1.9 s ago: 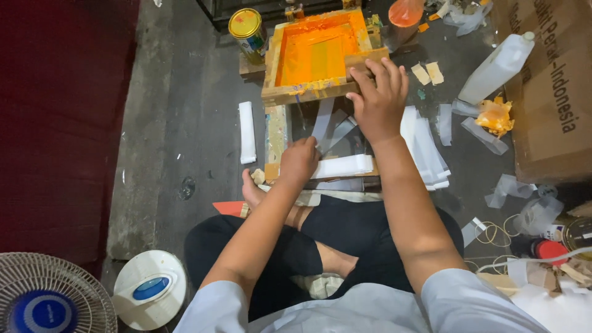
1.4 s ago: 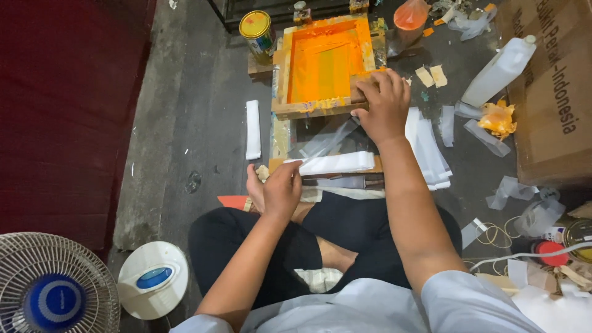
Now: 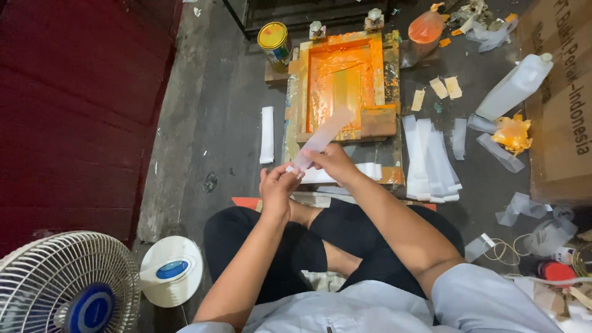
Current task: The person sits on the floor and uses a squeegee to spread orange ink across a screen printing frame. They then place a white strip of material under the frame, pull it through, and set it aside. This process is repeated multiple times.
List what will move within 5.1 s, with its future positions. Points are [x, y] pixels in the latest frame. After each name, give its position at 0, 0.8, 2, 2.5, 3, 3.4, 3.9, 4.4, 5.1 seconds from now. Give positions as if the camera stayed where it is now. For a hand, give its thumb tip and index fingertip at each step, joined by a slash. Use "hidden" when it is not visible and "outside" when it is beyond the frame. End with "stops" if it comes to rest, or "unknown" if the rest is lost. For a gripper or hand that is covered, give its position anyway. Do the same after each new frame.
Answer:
translucent white strip: [320, 139] [319, 146] [323, 148] [321, 149] [326, 147] [329, 147] [331, 144] [334, 144] [338, 146]
left hand: [295, 171]/[291, 165] [290, 173]/[286, 166] [285, 168]/[284, 163] [286, 170]/[287, 162] [292, 170]/[288, 161] [292, 170]/[286, 155] [293, 169]/[285, 153] [298, 170]/[290, 154] [301, 173]/[294, 157]
right hand: [306, 153]/[305, 154] [347, 129]/[341, 129] [361, 136]/[356, 132] [365, 135]/[362, 127] [367, 131]/[364, 123] [361, 124]/[359, 110] [345, 129]/[343, 123] [317, 151]/[322, 145] [301, 168]/[300, 157]

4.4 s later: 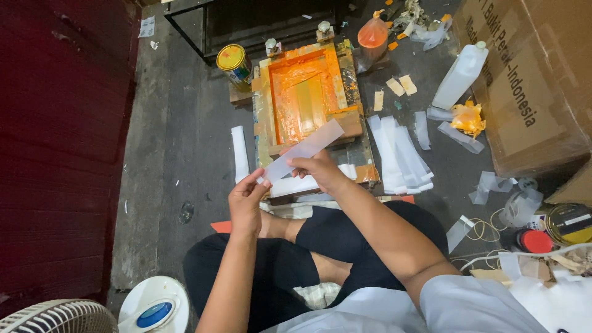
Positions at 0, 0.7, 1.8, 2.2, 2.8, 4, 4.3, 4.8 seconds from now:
translucent white strip: [302, 152] [306, 153] [275, 176] [262, 190] [236, 157] [243, 148] [246, 147] [250, 147]
left hand: [270, 183]/[260, 169] [274, 186]/[264, 171] [247, 214]/[235, 198] [234, 220]/[228, 210] [231, 184]/[228, 177] [250, 174]/[247, 168] [253, 173]/[246, 163] [251, 176]/[245, 156]
right hand: [285, 162]/[289, 155] [272, 181]/[269, 170] [299, 151]/[300, 147] [292, 162]/[291, 157] [240, 138]/[235, 133] [244, 128]/[240, 128] [248, 131]/[241, 124] [249, 140]/[244, 119]

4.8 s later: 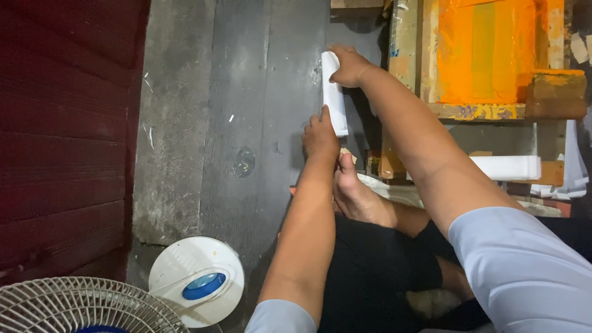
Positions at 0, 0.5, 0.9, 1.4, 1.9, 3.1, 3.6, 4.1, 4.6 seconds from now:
translucent white strip: [334, 93] [333, 92] [335, 97] [334, 94] [334, 97] [333, 99] [334, 97] [369, 127] [369, 127]
left hand: [329, 138]/[324, 106] [340, 138]/[340, 101] [346, 139]/[345, 118] [345, 136]/[346, 118] [341, 135]/[340, 119] [341, 136]/[340, 118] [340, 135]/[340, 115] [323, 135]/[325, 121] [409, 171]/[403, 139]
right hand: [334, 82]/[331, 46] [334, 86]/[322, 53] [331, 94]/[318, 61] [325, 78]/[323, 45] [327, 82]/[332, 50] [324, 81]/[330, 53] [324, 81]/[332, 50] [320, 99]/[313, 79] [446, 169]/[428, 157]

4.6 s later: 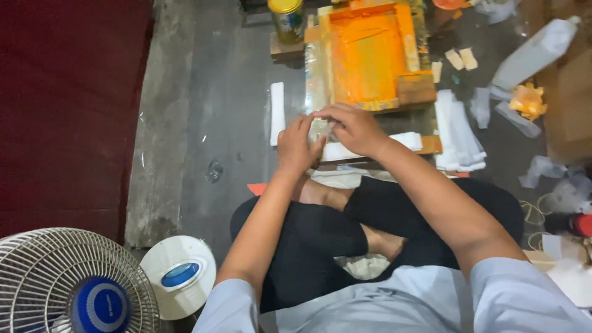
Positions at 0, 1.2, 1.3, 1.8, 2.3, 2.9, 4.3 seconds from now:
translucent white strip: hidden [364, 151] [363, 150] [364, 150] [365, 148] [373, 124] [377, 135]
left hand: [325, 139]/[316, 117] [343, 165]/[339, 142] [342, 163]/[339, 143] [343, 163]/[339, 143] [344, 162]/[340, 143] [336, 147]/[310, 125] [372, 172]/[358, 145]
right hand: [332, 125]/[317, 117] [397, 157]/[387, 139] [395, 156]/[386, 139] [397, 157]/[390, 141] [397, 155]/[391, 140] [395, 142]/[394, 124] [381, 122]/[382, 124]

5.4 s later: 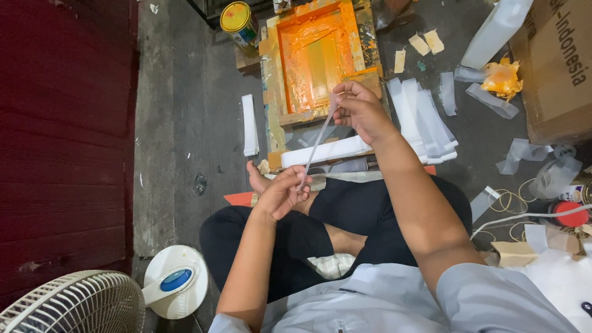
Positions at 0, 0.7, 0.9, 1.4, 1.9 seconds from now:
right hand: [337, 99]/[336, 90] [333, 98]/[332, 92] [332, 97]/[330, 94] [329, 100]/[326, 104] [305, 142]/[304, 133]

